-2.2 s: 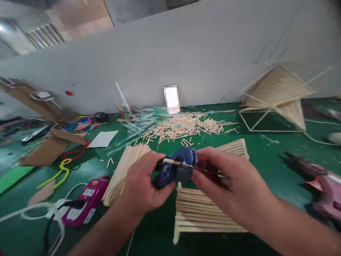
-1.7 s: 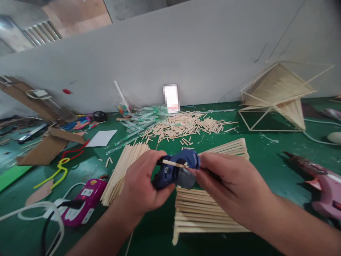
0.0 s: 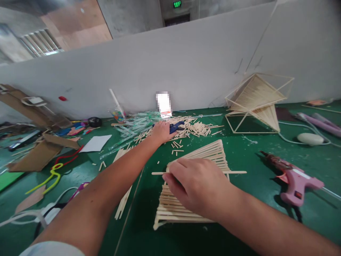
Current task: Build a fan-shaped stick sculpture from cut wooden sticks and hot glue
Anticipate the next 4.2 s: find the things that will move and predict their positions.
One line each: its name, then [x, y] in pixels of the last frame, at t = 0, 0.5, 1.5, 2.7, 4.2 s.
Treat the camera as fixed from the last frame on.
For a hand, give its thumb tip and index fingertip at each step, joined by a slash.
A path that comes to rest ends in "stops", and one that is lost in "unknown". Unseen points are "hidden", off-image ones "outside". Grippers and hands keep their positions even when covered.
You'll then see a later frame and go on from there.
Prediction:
blue-handled cutters: [175, 127] [175, 128] [167, 130] stops
long wooden stick: [199, 173] [199, 172] [201, 166] [196, 165] [186, 167]
left hand: [173, 131]/[170, 125] [178, 133]/[172, 124] [165, 164]/[159, 166] [163, 158]/[166, 157] [156, 168]/[155, 168]
right hand: [169, 175]/[176, 180] [169, 172]/[175, 178] [174, 163]/[178, 169] [176, 165]/[170, 162] [197, 140]/[195, 138]

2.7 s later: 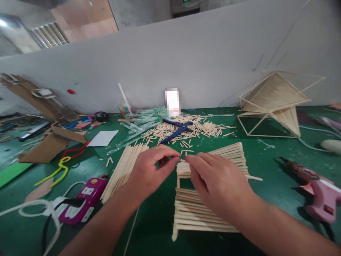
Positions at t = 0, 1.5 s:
long wooden stick: [217, 169] [202, 169]
left hand: [178, 158]/[181, 157] [170, 168]/[168, 168]
right hand: [194, 167]/[186, 162] [213, 140]/[210, 138]

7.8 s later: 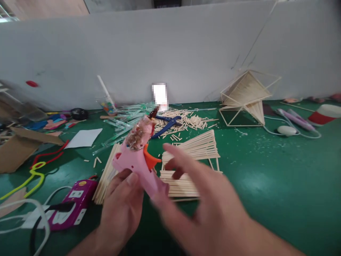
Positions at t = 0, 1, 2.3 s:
pink hot glue gun: [137, 155] [147, 159] [142, 170]
long wooden stick: hidden [201, 165] [208, 164]
fan-shaped stick sculpture: [192, 164] [202, 168] [205, 166]
left hand: [134, 170]/[138, 165] [153, 165]/[155, 170] [153, 178]/[145, 194]
right hand: [170, 183]/[172, 144] [205, 158]/[201, 151] [196, 169]/[191, 166]

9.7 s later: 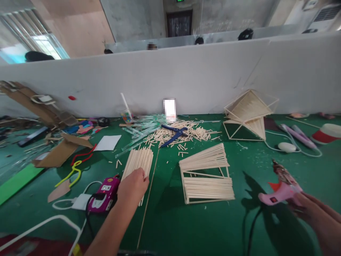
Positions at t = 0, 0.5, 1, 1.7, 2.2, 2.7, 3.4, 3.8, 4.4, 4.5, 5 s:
long wooden stick: hidden hidden [145, 157] [172, 155] [179, 158] [184, 160] [190, 163] [194, 170] [196, 170] [196, 169] [204, 169]
left hand: [146, 177]/[144, 179] [145, 176]/[143, 176] [152, 160]/[151, 160] [167, 156]/[169, 156] [166, 161]/[171, 161] [169, 162]/[172, 163] [172, 164]/[175, 166] [175, 162]/[180, 170] [180, 167]/[181, 168] [180, 167]/[182, 167] [182, 167]/[184, 165]

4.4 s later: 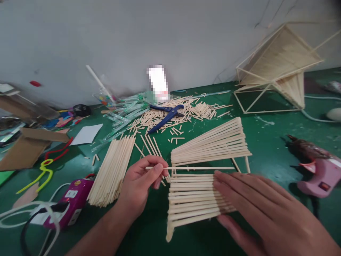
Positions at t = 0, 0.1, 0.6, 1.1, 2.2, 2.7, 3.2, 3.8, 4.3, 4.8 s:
long wooden stick: [191, 168] [189, 166] [204, 166] [202, 161] [204, 162] [205, 168] [203, 172] [203, 174] [204, 175] [196, 163]
left hand: [163, 165]/[166, 167] [162, 166]/[166, 165] [166, 166]/[170, 162] [163, 162]/[167, 158] [166, 161]/[168, 157] [171, 165]/[174, 163] [167, 168]/[170, 171] [167, 175]/[172, 175] [167, 177]/[173, 176] [159, 169]/[164, 169]
right hand: [229, 212]/[216, 189] [230, 212]/[216, 190] [243, 209]/[229, 189] [257, 163]/[257, 172] [257, 160]/[251, 164] [249, 167]/[246, 168] [248, 170]/[246, 170] [249, 171]/[246, 170] [249, 171]/[246, 169] [288, 165]/[282, 167]

